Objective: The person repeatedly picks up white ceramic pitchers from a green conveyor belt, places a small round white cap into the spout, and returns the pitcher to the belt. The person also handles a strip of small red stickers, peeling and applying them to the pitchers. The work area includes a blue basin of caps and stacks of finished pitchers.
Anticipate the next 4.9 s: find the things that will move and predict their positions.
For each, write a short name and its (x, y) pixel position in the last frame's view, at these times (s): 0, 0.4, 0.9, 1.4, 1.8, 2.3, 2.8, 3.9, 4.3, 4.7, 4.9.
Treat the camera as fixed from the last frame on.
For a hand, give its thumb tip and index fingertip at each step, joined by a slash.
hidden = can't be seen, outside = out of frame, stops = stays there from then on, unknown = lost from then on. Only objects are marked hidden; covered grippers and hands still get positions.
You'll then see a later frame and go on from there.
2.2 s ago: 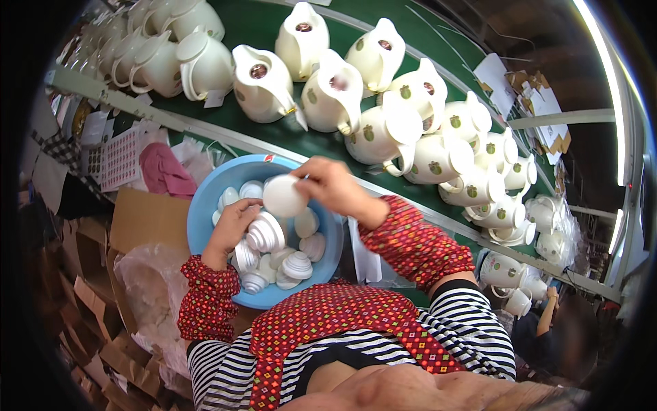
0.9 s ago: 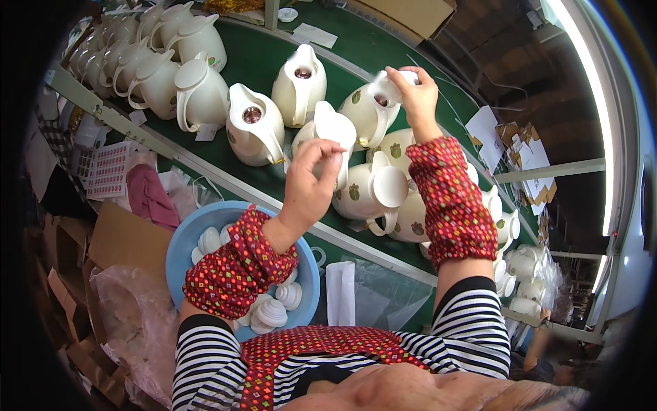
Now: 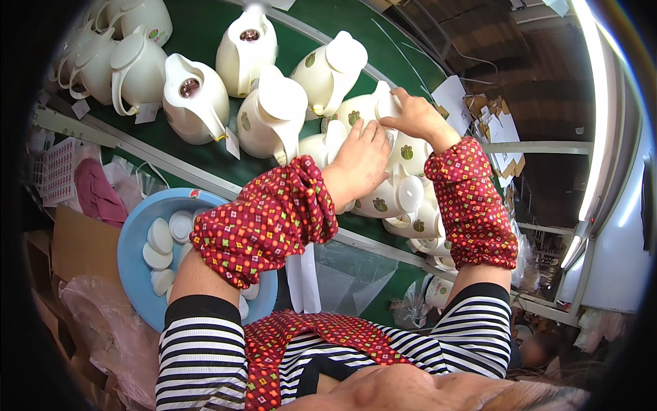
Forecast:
left hand: (382, 172)/(383, 137) (383, 178)/(383, 150) (380, 177)/(376, 156) (380, 178)/(375, 163) (380, 179)/(376, 164) (378, 179)/(375, 164) (376, 176)/(372, 161) (289, 138)/(256, 93) stops
right hand: (384, 120)/(394, 95) (391, 123)/(386, 99) (383, 124)/(390, 102) (383, 120)/(385, 92) (398, 128)/(378, 119) (395, 129)/(380, 96) (378, 124)/(394, 94) (294, 115)/(278, 86) (296, 118)/(285, 73) (301, 124)/(262, 89) (290, 120)/(280, 84)

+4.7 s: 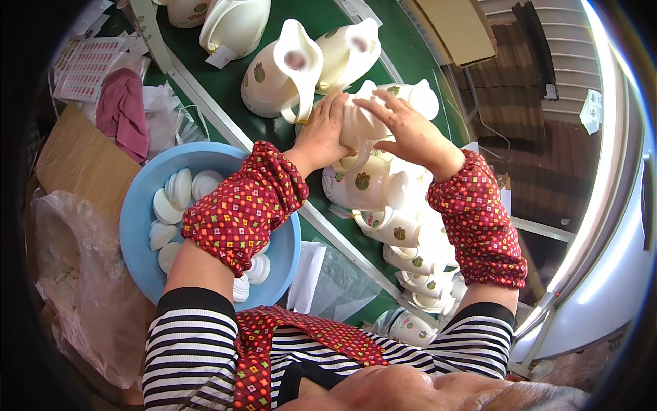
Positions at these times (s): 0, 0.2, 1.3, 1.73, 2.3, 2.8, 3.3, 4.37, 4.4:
left hand: (349, 149)/(346, 95) (348, 148)/(344, 95) (400, 155)/(403, 133) (400, 160)/(402, 136) (400, 161)/(399, 137) (399, 162)/(396, 139) (376, 184)/(392, 156) (374, 207)/(380, 162) (373, 207)/(380, 162)
right hand: (375, 142)/(360, 98) (365, 134)/(369, 100) (424, 116)/(416, 88) (418, 110)/(410, 90) (406, 110)/(421, 87) (405, 87)/(427, 99) (392, 175)/(419, 165) (387, 212)/(405, 167) (388, 207)/(405, 169)

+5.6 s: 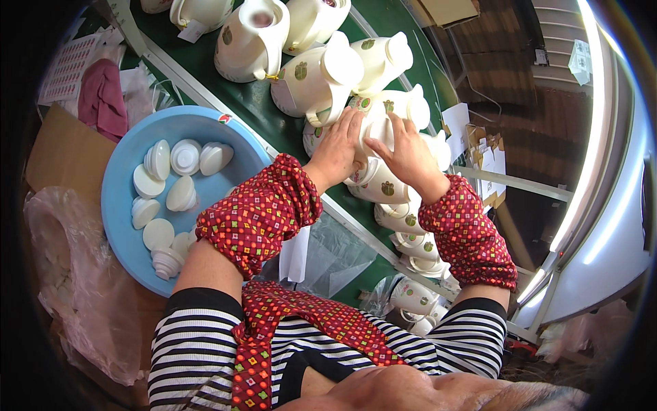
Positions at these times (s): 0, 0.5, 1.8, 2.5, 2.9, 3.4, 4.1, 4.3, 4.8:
white round screw cap: (215, 158) (215, 158) (215, 158) (215, 158) (215, 158) (197, 157) (270, 9) (271, 15) (275, 11)
white round screw cap: (157, 160) (157, 160) (157, 160) (157, 160) (157, 160) (171, 155) (175, 160) (180, 164) (186, 167)
white round screw cap: (148, 182) (148, 182) (148, 182) (148, 182) (148, 182) (156, 188) (170, 197) (177, 199) (183, 202)
left hand: (359, 162)/(362, 114) (359, 163)/(363, 114) (357, 161)/(361, 114) (359, 153)/(361, 113) (211, 172)/(201, 145) (181, 173)/(181, 143) (183, 170)/(177, 139) (191, 173)/(187, 143) (197, 177)/(193, 150)
right hand: (368, 150)/(385, 115) (394, 149)/(368, 144) (370, 155)/(386, 124) (359, 120)/(394, 122) (262, 173)/(248, 148) (210, 167)/(206, 151) (273, 15)/outside (287, 27)/outside (292, 25)/outside

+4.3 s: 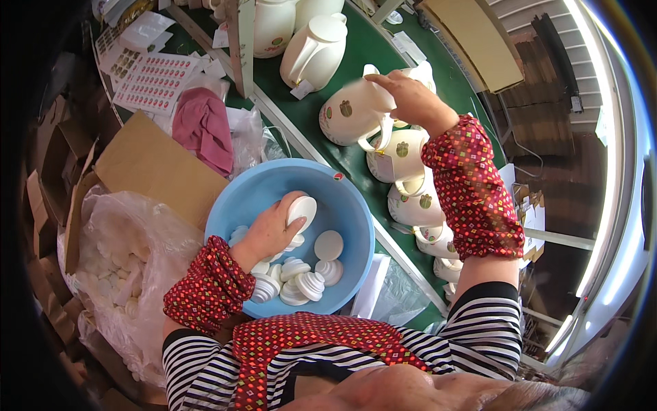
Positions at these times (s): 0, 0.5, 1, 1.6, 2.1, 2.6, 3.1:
white round screw cap: (301, 213) (303, 216) (319, 210) (363, 171) (437, 83) (426, 82) (426, 80)
white round screw cap: (292, 240) (294, 243) (310, 239) (348, 204) (413, 172) (420, 155) (423, 156)
left hand: (303, 220)/(301, 194) (307, 224)/(302, 199) (321, 220)/(319, 192) (362, 165)/(355, 165) (423, 155)/(412, 134) (434, 129)/(415, 114) (434, 133)/(418, 128)
right hand: (391, 109)/(367, 78) (395, 108)/(376, 78) (367, 104)/(392, 85) (377, 200)/(357, 147) (433, 102)/(435, 65) (424, 96)/(422, 69) (420, 88)/(431, 68)

